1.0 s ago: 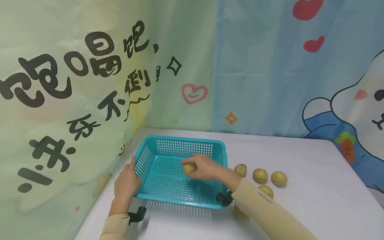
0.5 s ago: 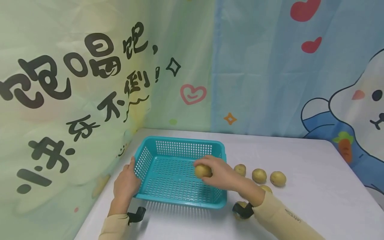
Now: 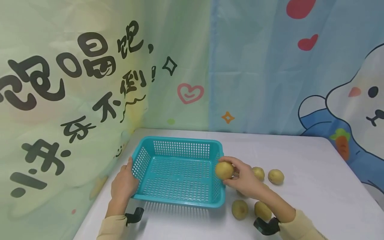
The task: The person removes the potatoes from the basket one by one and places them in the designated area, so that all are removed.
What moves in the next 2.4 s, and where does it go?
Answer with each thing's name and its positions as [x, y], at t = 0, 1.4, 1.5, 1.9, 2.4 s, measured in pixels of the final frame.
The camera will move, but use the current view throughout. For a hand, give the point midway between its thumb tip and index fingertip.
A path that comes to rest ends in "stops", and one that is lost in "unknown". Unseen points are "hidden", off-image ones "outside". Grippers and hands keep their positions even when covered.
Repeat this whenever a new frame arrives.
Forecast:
yellow potato: [224, 171] [283, 216] [283, 216] [285, 215] [286, 215]
right hand: [226, 169] [280, 211] [281, 211] [282, 211] [285, 211]

